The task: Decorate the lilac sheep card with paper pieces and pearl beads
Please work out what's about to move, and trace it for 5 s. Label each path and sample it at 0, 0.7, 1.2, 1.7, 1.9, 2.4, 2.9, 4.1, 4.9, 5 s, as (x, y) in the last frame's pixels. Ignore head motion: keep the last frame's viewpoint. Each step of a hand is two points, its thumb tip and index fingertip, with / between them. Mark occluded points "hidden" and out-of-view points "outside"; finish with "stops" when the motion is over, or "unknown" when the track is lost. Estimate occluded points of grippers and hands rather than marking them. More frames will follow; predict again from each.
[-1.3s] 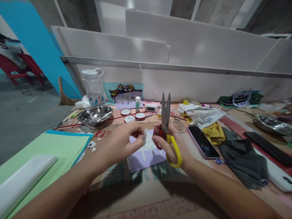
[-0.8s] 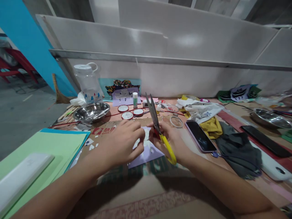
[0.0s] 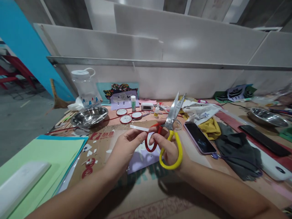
red and yellow handled scissors: (167, 130) (167, 132) (171, 130) (167, 132) (167, 132) (172, 128) (172, 130) (147, 151) stops
narrow white paper strip: (140, 128) (139, 129) (142, 128) (141, 129) (141, 132) (144, 125) (142, 126) (121, 118) stops
left hand: (148, 132)/(149, 132) (147, 133)/(145, 135) (147, 134)/(148, 135) (146, 135)/(142, 137) (145, 135)/(142, 136) (141, 135)/(142, 137) (143, 129)/(143, 131) (123, 123)/(120, 127) (123, 124)/(122, 129) (124, 123)/(122, 129)
right hand: (155, 134)/(159, 121) (153, 136)/(158, 125) (156, 134)/(162, 123) (154, 135)/(158, 124) (153, 137)/(157, 124) (157, 131)/(163, 121) (156, 133)/(163, 122) (144, 165)/(138, 151) stops

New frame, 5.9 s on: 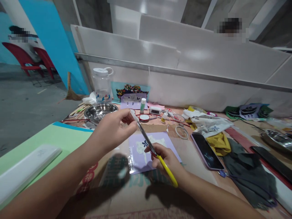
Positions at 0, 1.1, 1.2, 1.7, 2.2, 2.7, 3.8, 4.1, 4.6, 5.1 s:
narrow white paper strip: (135, 117) (135, 116) (135, 116) (129, 113) (139, 119) (141, 121) (137, 119) (139, 120) (140, 121) (141, 123)
left hand: (135, 123)/(132, 128) (134, 118)/(132, 126) (134, 118)/(132, 126) (126, 110)/(125, 119) (137, 117)/(133, 127) (140, 122)/(136, 130) (137, 118)/(132, 126) (139, 120)/(134, 130) (141, 123)/(136, 131) (142, 126)/(137, 134)
right hand: (151, 163)/(145, 154) (155, 168)/(144, 154) (155, 167)/(144, 155) (155, 160)/(146, 150) (159, 169)/(143, 155) (157, 169)/(144, 154) (156, 165)/(144, 153) (157, 167)/(144, 155) (156, 165)/(144, 154) (155, 165)/(144, 153)

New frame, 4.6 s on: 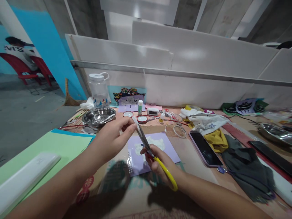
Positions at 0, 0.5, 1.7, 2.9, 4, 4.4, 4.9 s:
red and yellow handled scissors: (153, 156) (153, 156) hidden (156, 150) (151, 149) stops
narrow white paper strip: (136, 123) (137, 125) (139, 127) (126, 107) (123, 101) (134, 107) (132, 107)
left hand: (136, 125)/(132, 133) (138, 128)/(134, 136) (141, 131)/(137, 139) (131, 119)/(130, 113) (126, 116)/(126, 101) (130, 123)/(138, 116) (130, 123)/(137, 110)

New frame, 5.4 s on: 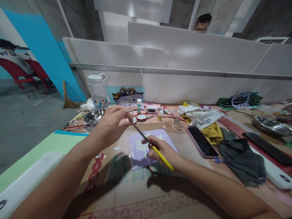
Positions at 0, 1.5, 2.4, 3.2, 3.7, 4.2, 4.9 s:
red and yellow handled scissors: (150, 144) (167, 125) (175, 132) stops
narrow white paper strip: (133, 109) (118, 96) (124, 99) (118, 99) (118, 96) (132, 114) (149, 135)
thin white stick: hidden hidden hidden hidden hidden (163, 104) (152, 159)
left hand: (130, 120)/(136, 113) (120, 112)/(121, 97) (125, 113)/(124, 101) (122, 112)/(120, 99) (120, 111)/(119, 96) unknown
right hand: (145, 155)/(142, 145) (167, 128)/(164, 121) (165, 116)/(166, 115) (166, 108)/(167, 103) (164, 104)/(165, 101) (161, 102)/(163, 99) (160, 163)/(154, 160)

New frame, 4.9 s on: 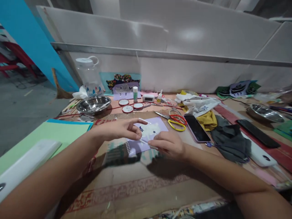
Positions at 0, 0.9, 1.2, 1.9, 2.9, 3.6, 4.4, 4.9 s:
narrow white paper strip: (144, 121) (128, 124) (133, 128) (136, 130) (134, 129) (133, 130) (140, 136) (140, 136)
clear sheet of pearl beads: (129, 148) (129, 148) (129, 148) (129, 148) (134, 162) (128, 152) (134, 160) (135, 158)
thin white stick: (147, 144) (144, 157) (149, 147) (145, 158) (137, 160) (141, 162) (142, 165) (143, 166)
left hand: (141, 139)/(148, 126) (131, 143)/(128, 126) (135, 145)/(135, 129) (137, 144)/(137, 132) (132, 142)/(136, 132) (133, 144)/(134, 131) (137, 161)/(142, 137) (137, 156)/(141, 137)
right hand: (154, 147)/(148, 144) (153, 156)/(148, 155) (152, 150)/(148, 151) (150, 150)/(149, 153) (138, 156)/(137, 159) (143, 155)/(143, 157) (146, 160)/(142, 161) (147, 161)/(141, 163)

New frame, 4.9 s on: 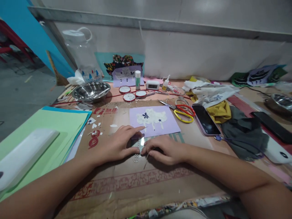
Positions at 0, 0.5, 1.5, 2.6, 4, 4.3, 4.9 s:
narrow white paper strip: (143, 127) (143, 127) (144, 123) (135, 114) (140, 118) (140, 117) (142, 119)
clear sheet of pearl beads: (138, 153) (141, 152) (140, 149) (139, 140) (138, 142) stops
left hand: (139, 149)/(145, 129) (140, 144)/(145, 130) (138, 139)/(145, 124) (136, 129)/(137, 115) (137, 131)/(143, 119) (139, 131)/(143, 118) (140, 131)/(145, 120)
right hand: (150, 155)/(144, 156) (153, 154)/(153, 156) (151, 155)/(149, 157) (157, 141)/(152, 139) (143, 142)/(148, 145) (144, 142)/(147, 144) (144, 144)/(146, 146)

